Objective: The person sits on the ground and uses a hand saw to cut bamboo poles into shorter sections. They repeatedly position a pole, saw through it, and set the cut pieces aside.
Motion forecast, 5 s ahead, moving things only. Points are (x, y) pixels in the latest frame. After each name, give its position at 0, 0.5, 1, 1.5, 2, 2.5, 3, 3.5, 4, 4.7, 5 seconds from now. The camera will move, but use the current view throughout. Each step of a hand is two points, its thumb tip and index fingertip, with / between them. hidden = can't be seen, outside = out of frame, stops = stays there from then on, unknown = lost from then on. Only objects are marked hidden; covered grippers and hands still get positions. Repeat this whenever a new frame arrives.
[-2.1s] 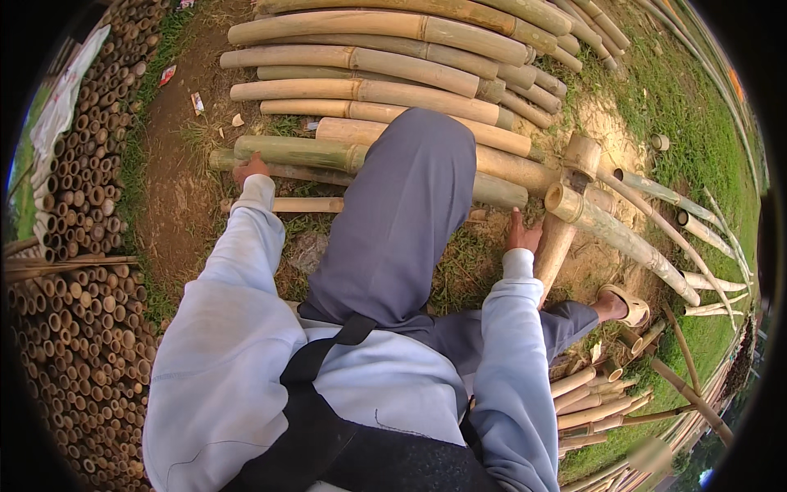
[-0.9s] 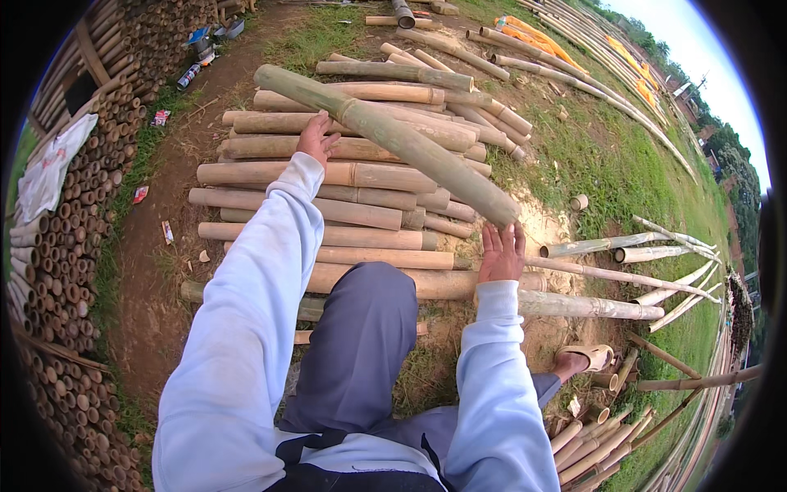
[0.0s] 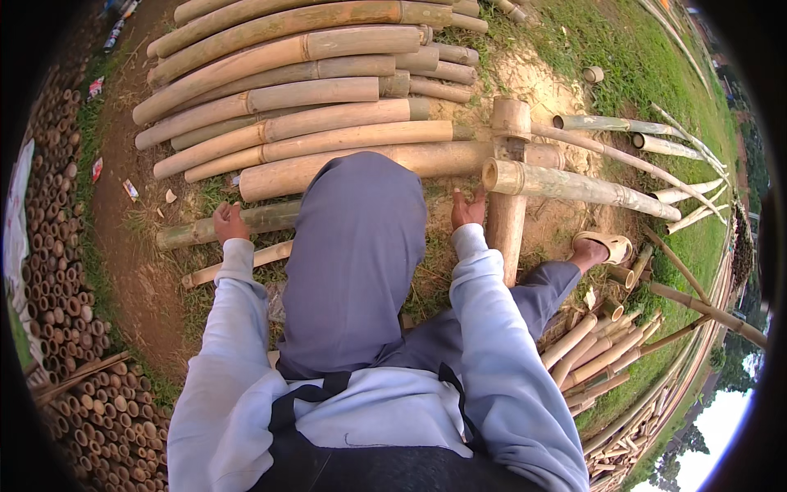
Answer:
dark green bamboo section: (283, 216) (291, 217) (293, 219) outside outside stops
long grey-green bamboo pole: (588, 189) (588, 189) (588, 189) (588, 189) (588, 189) (601, 191) (622, 192) (561, 171) (467, 132) (365, 146) (365, 146)
left hand: (238, 202)/(226, 202) (257, 240)/(244, 214) (243, 240)/(237, 211) (260, 3)/outside (376, 160)/(364, 149) (525, 178)/(518, 155) (549, 191)/(553, 158) (444, 141)/(453, 105) (264, 128)/(280, 85) (267, 209)/(238, 188) (253, 240)/(239, 266)
right hand: (453, 191)/(475, 185) (405, 236)/(418, 223) (407, 216)/(418, 212) (511, 67)/(520, 62) (531, 260)/(544, 246) (489, 308)/(510, 297) (493, 309)/(508, 301) (492, 308)/(508, 299) (493, 317)/(510, 305) (405, 211)/(401, 188) (411, 221)/(410, 208)

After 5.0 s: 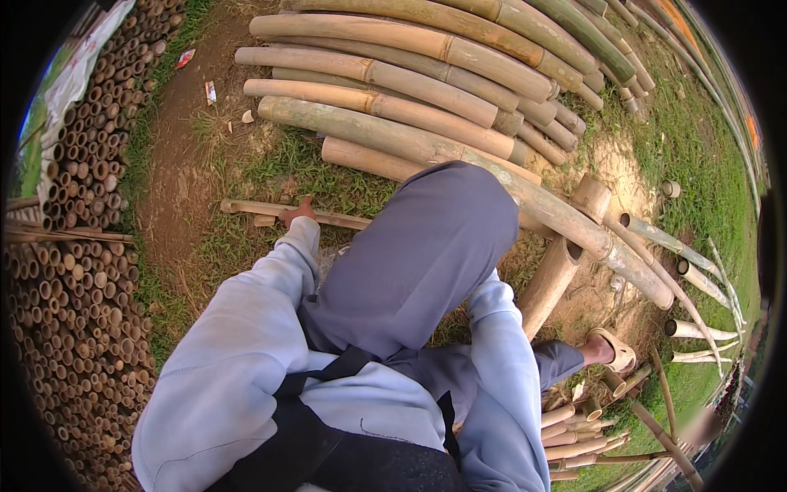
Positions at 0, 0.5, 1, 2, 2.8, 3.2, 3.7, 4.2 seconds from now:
long grey-green bamboo pole: (461, 154) (461, 154) (461, 154) (554, 209) (574, 227) (573, 222) (554, 208) (551, 200)
thin bamboo measuring stick: (344, 221) (337, 157) (372, 136) (530, 205) (552, 232) (542, 220) (540, 212) (547, 205)
hand saw: (522, 416) (522, 416) (522, 416) (522, 416) (493, 407) (501, 441) (583, 290) (547, 268)
left hand: (310, 194)/(284, 211) (306, 126)/(301, 124) (338, 103)/(340, 112) (470, 196)/(494, 158) (479, 185)/(500, 149) (479, 187)/(500, 154) (481, 189)/(500, 159) (483, 194)/(501, 165)
right hand: (463, 249)/(466, 236) (490, 242)/(495, 225) (524, 201)/(530, 172) (552, 305)/(582, 294) (446, 401)/(458, 403) (474, 437)/(475, 440) (529, 345)/(538, 342) (506, 319)/(512, 319)

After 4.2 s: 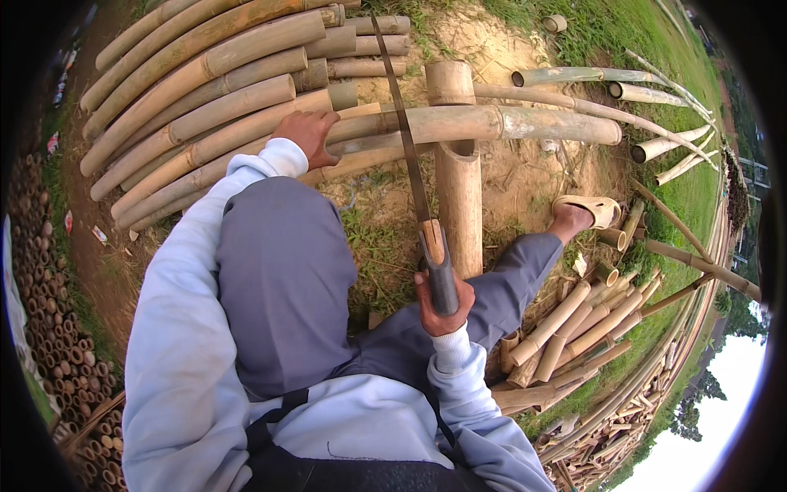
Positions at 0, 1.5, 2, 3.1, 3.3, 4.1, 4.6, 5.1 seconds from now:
long grey-green bamboo pole: (375, 125) (366, 129) (366, 128) (368, 127) (376, 125) (365, 128) (353, 137) (374, 130)
thin bamboo measuring stick: (342, 148) (338, 147) (337, 147) (341, 147) (348, 147) (339, 156) (346, 186) (346, 186)
hand saw: (419, 197) (426, 265) (428, 274) (430, 270) (413, 134) stops
left hand: (333, 160)/(333, 120) (332, 160)/(335, 120) (331, 160)/(334, 120) (335, 159)/(335, 117) (340, 157)/(341, 114) (345, 165)/(338, 110) (305, 139)/(292, 104) (362, 154)/(343, 116)
right hand: (417, 271)/(425, 266) (424, 338)/(428, 327) (427, 357)/(431, 342) (428, 349)/(432, 337) (407, 226)/(413, 226) (408, 211)/(414, 214) (409, 218)/(415, 213) (406, 228)/(413, 223)

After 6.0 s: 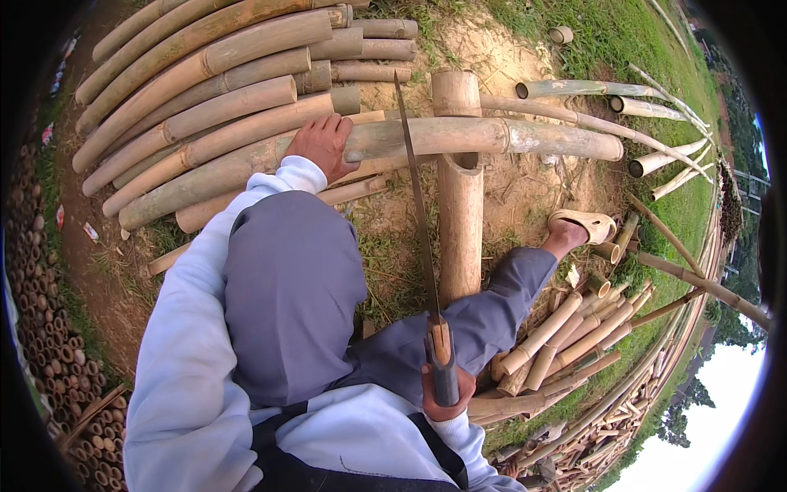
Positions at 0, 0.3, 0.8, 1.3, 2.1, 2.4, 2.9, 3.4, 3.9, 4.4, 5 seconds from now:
hand saw: (429, 277) (425, 223) (416, 160) (420, 178) (429, 279) (421, 195) (429, 249) (433, 298) (423, 235) (418, 148) (420, 154)
right hand: (424, 363)/(428, 354) (420, 313)/(426, 310) (409, 267)/(415, 267) (413, 266)/(419, 268) (423, 357)/(429, 348) (412, 285)/(417, 287) (427, 328)/(430, 323) (431, 384)/(435, 374) (414, 322)/(421, 315) (414, 237)/(419, 234) (413, 246)/(418, 243)

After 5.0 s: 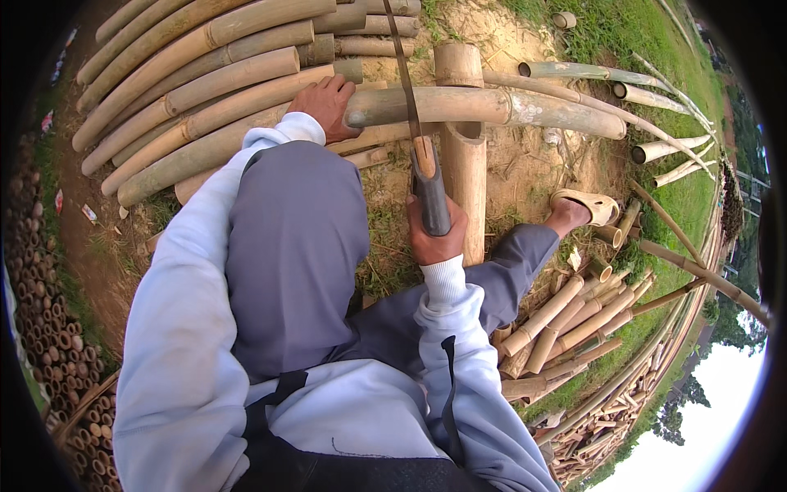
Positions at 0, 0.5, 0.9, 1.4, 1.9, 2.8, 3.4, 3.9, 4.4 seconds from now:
hand saw: (413, 118) (420, 190) (410, 125) (408, 114) (410, 130) (410, 113) (410, 108) (420, 149) (437, 226)
left hand: (353, 127)/(347, 89) (350, 132)/(345, 95) (347, 140)/(349, 101) (346, 127)/(349, 91) (345, 133)/(349, 100) (345, 131)/(352, 97) (356, 130)/(360, 98) (356, 129)/(357, 98) (357, 129)/(362, 93)
right hand: (409, 210)/(414, 207) (424, 276)/(428, 271) (400, 211)/(409, 208) (402, 195)/(410, 197) (399, 206)/(406, 203) (404, 194)/(414, 192) (410, 189)/(421, 186) (420, 239)/(428, 233) (438, 316)/(443, 310)

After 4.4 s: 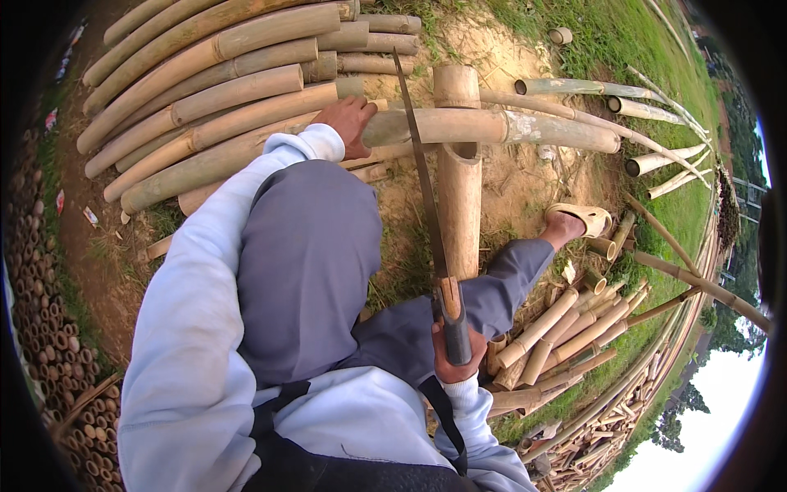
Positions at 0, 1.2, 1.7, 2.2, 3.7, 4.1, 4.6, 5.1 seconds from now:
hand saw: (437, 244) (432, 268) (415, 151) (421, 193) (424, 164) (423, 143) (424, 174) (468, 227)
right hand: (436, 330)/(440, 325) (428, 346)/(431, 339) (414, 235)/(419, 234) (428, 284)/(431, 283) (424, 274)/(428, 264) (422, 227)/(430, 222) (420, 252)/(427, 244) (457, 324)/(467, 316)

